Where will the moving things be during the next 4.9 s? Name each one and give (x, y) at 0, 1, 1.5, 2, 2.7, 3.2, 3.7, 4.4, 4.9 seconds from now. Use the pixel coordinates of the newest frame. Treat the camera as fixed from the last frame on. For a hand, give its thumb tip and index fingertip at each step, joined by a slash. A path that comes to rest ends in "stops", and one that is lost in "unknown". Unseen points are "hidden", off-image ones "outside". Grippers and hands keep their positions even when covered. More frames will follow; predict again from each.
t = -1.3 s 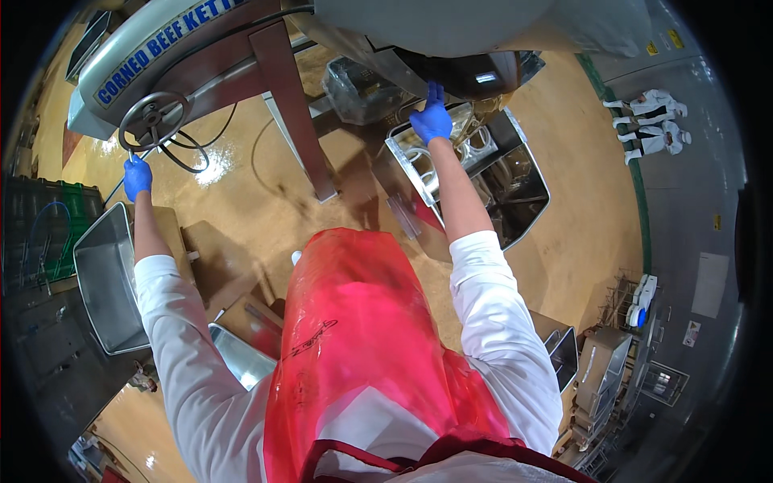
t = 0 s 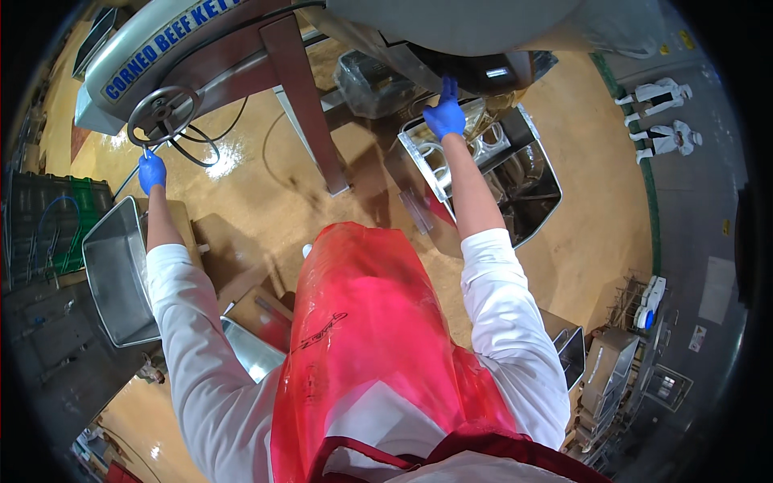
large steel kettle with lid: (465, 34) (465, 37) (461, 36) (462, 37) (462, 40) (470, 48) (458, 40) stops
left hand: (148, 150)/(148, 158) (149, 151)/(149, 157) (152, 150)/(154, 156) (156, 151)/(158, 153) (160, 153)/(162, 151) (170, 150)/(174, 151) (163, 150)/(167, 150) (165, 148)/(170, 149) (168, 150)/(173, 146)

